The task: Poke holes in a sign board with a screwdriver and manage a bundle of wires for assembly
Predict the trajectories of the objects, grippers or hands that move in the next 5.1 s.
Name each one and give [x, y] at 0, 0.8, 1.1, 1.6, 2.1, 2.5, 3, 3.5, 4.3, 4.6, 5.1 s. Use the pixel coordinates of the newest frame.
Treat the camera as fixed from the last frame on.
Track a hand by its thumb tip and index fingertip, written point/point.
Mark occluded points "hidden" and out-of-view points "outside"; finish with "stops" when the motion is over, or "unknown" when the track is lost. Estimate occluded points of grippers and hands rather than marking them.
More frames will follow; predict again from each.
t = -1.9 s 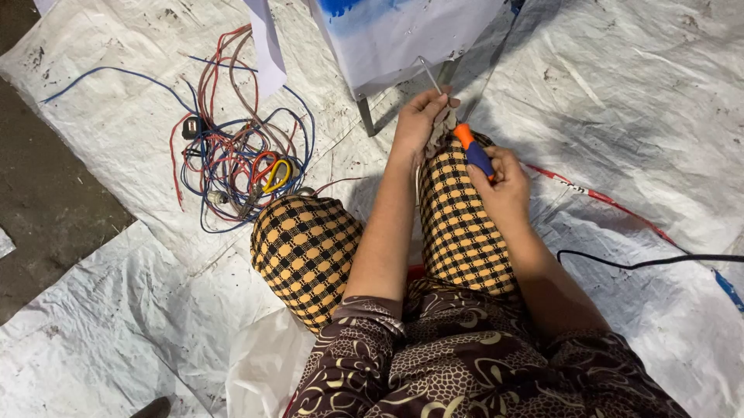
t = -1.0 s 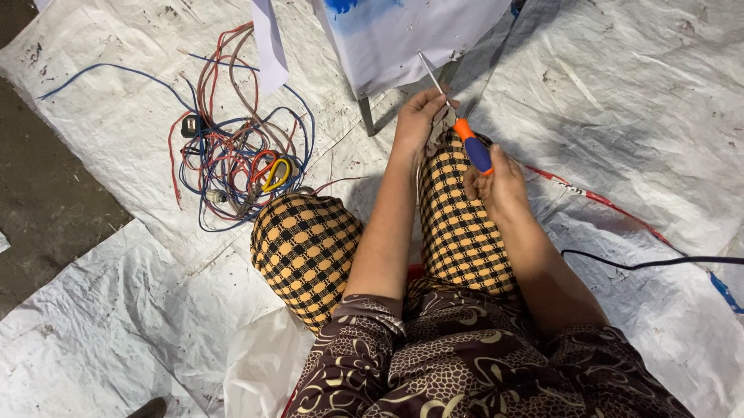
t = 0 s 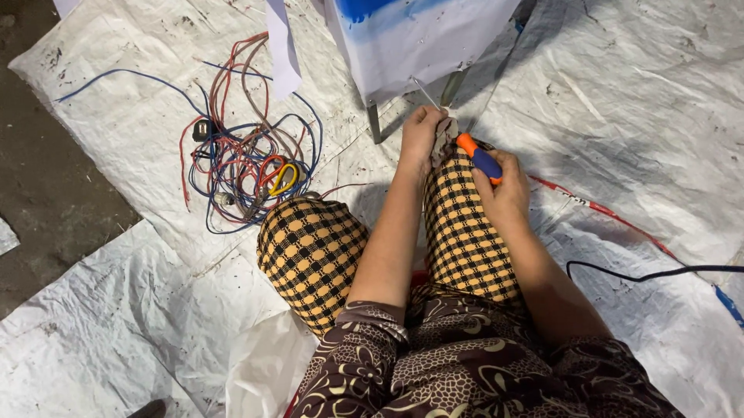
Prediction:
orange and blue screwdriver: [464, 140] [456, 142] [456, 143] [456, 141] [458, 142] [461, 146] [459, 146] [711, 152] [461, 149] stops
small grey rag: [444, 138] [437, 139] [437, 139] [436, 137] [436, 137] [434, 139] [434, 139] [442, 145] [429, 137] stops
left hand: [445, 113]/[443, 115] [444, 109]/[437, 111] [436, 108]/[434, 110] [432, 112]/[431, 112] [434, 110]/[433, 112] [434, 113]/[434, 116] [426, 113]/[429, 114] [452, 105]/[462, 95] [420, 110]/[423, 95] stops
right hand: [481, 169]/[496, 155] [469, 171]/[483, 159] [483, 156]/[478, 150] [493, 156]/[465, 178] [492, 157]/[465, 170] [474, 171]/[486, 159] [470, 170]/[484, 157] outside [474, 174]/[486, 159] [468, 174]/[483, 158] [467, 175]/[479, 160]

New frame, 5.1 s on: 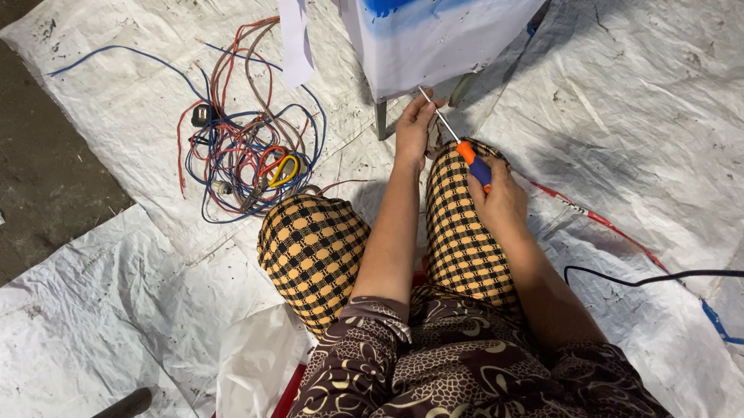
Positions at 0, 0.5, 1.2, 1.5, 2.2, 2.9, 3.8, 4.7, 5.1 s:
orange and blue screwdriver: [465, 151] [458, 150] [462, 153] [465, 146] [466, 140] [466, 136] [478, 147] [489, 133] [488, 132]
small grey rag: [434, 137] [432, 136] [434, 136] [437, 136] [439, 137] [441, 135] [436, 132] [436, 129] [459, 147]
left hand: [429, 105]/[428, 92] [425, 102]/[431, 99] [431, 105]/[433, 99] [435, 104]/[436, 93] [444, 100]/[444, 104] [448, 101]/[443, 110] [430, 97]/[430, 89] [432, 97]/[424, 76] [469, 115]/[467, 107]
right hand: [474, 175]/[487, 162] [485, 164]/[481, 155] [480, 177]/[479, 163] [473, 176]/[485, 157] [478, 167]/[496, 152] [485, 169]/[489, 166] [494, 172]/[505, 164] [496, 159]/[513, 151] [499, 158]/[513, 145]

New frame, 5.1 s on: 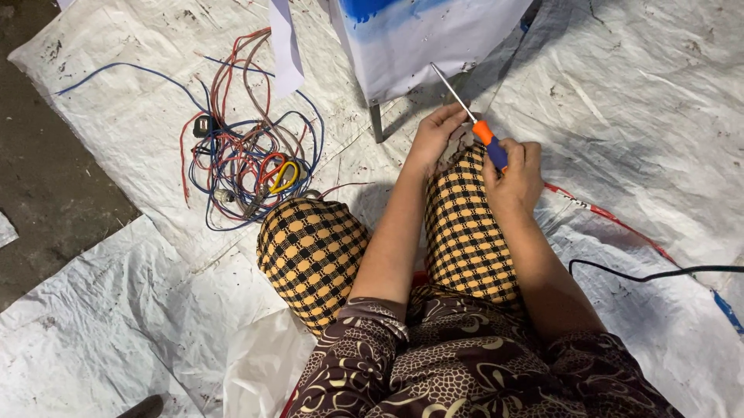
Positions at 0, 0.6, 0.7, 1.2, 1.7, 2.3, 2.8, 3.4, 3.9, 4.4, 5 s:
orange and blue screwdriver: [481, 130] [474, 136] [475, 138] [488, 141] [487, 144] [647, 116] [617, 102] [524, 133] [520, 135] [514, 137] [508, 149]
small grey rag: [455, 146] [451, 146] [453, 145] [467, 153] [461, 155] [441, 146] [451, 145] [444, 144] [436, 142] [476, 162] [494, 163]
left hand: [462, 114]/[460, 107] [475, 117]/[466, 115] [467, 116]/[464, 123] [484, 125]/[476, 130] [479, 127]/[471, 123] [456, 115]/[448, 111] [453, 120]/[451, 114] [447, 115]/[433, 106] [435, 111]/[422, 101] [489, 125]/[486, 117] [516, 138]/[501, 142]
right hand: [493, 155]/[506, 142] [488, 166]/[493, 159] [507, 157]/[485, 168] [497, 168]/[503, 165] [493, 169]/[507, 158] [602, 139]/[628, 129] [628, 133]/[607, 126] [528, 160]/[542, 135] [523, 165]/[535, 143] [517, 166]/[536, 148] [517, 182]/[540, 163]

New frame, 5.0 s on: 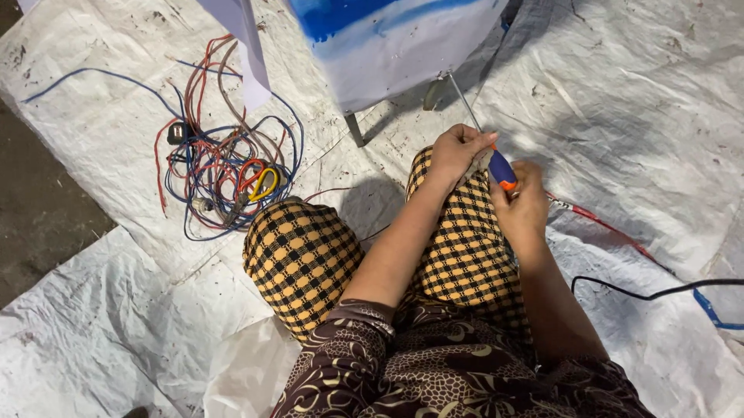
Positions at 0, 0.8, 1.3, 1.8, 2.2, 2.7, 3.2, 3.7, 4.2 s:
orange and blue screwdriver: [489, 150] [495, 136] [496, 137] [494, 136] [495, 135] [487, 144] [407, 160] stops
small grey rag: [477, 164] [478, 172] [481, 170] [479, 168] [477, 163] [461, 153] [377, 144] stops
left hand: [497, 138]/[483, 142] [500, 137]/[497, 137] [498, 135]/[498, 141] [499, 133]/[493, 139] [495, 131]/[490, 138] [474, 113]/[473, 113] [357, 119]/[366, 105] [366, 117]/[361, 104] [367, 117]/[361, 104]
right hand: [499, 182]/[520, 163] [535, 169]/[504, 178] [532, 168]/[508, 182] [527, 168]/[507, 179] [527, 168]/[504, 181] [515, 174]/[488, 181] [430, 188]/[443, 180] stops

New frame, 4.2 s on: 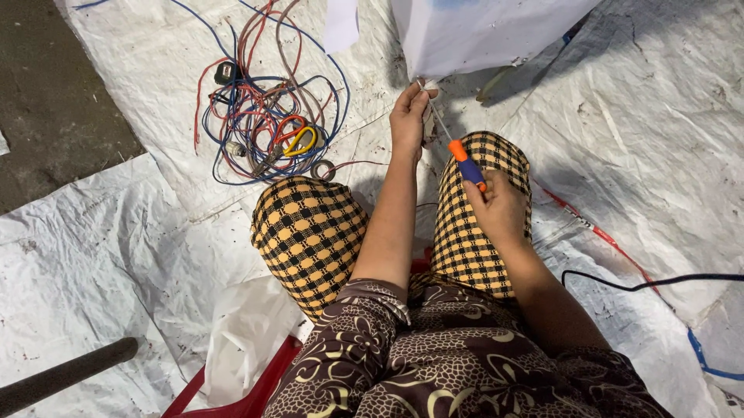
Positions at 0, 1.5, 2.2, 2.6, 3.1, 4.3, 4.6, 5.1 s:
orange and blue screwdriver: [457, 150] [446, 152] [441, 152] stops
left hand: [423, 96]/[420, 82] [417, 94]/[424, 90] [420, 96]/[427, 100] [423, 99]/[419, 105] [426, 95]/[423, 97] [425, 95]/[422, 97] [429, 98]/[428, 99] [430, 97]/[424, 105]
right hand: [471, 182]/[483, 176] [472, 179]/[455, 184] [464, 177]/[449, 171] [445, 187]/[439, 183] [439, 185]/[443, 174] [440, 182]/[441, 172] [461, 171]/[439, 179] [452, 178]/[445, 177]

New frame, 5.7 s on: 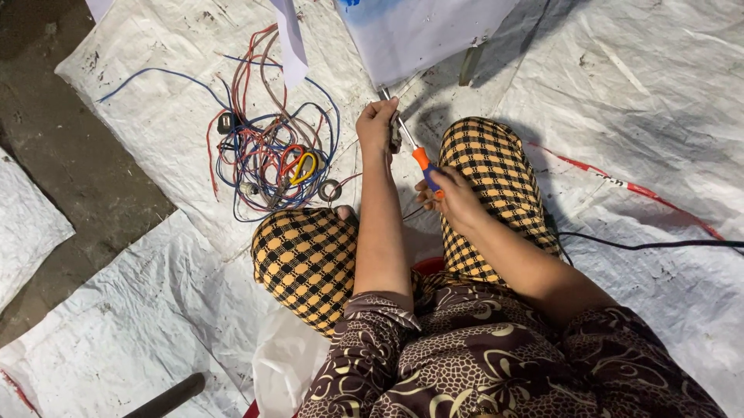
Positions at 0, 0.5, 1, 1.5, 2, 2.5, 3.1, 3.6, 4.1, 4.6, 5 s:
orange and blue screwdriver: [420, 157] [416, 157] [419, 154] [415, 157] [429, 150] [431, 150] [442, 145] [450, 144] [450, 142] [455, 141] [456, 140]
small grey rag: [394, 137] [394, 134] [393, 128] [393, 127] [416, 130] [416, 131] [420, 130] [426, 127] [423, 128] [427, 126] [430, 129]
left hand: [392, 101]/[388, 106] [388, 99]/[386, 104] [388, 97]/[385, 96] [386, 101]/[380, 91] [417, 99]/[412, 81] [418, 100]/[410, 80] [422, 102]/[416, 91] [426, 97]/[426, 88] [424, 94]/[422, 81] [425, 95]/[429, 93] [434, 97]/[432, 99]
right hand: [432, 172]/[428, 173] [424, 179]/[430, 167] [426, 167]/[420, 167] [434, 168]/[416, 169] [430, 176]/[425, 162] [435, 175]/[435, 156] [457, 166]/[455, 156] [462, 167]/[464, 150] [456, 173]/[468, 146] [476, 158]/[466, 150] [459, 170]/[465, 151]

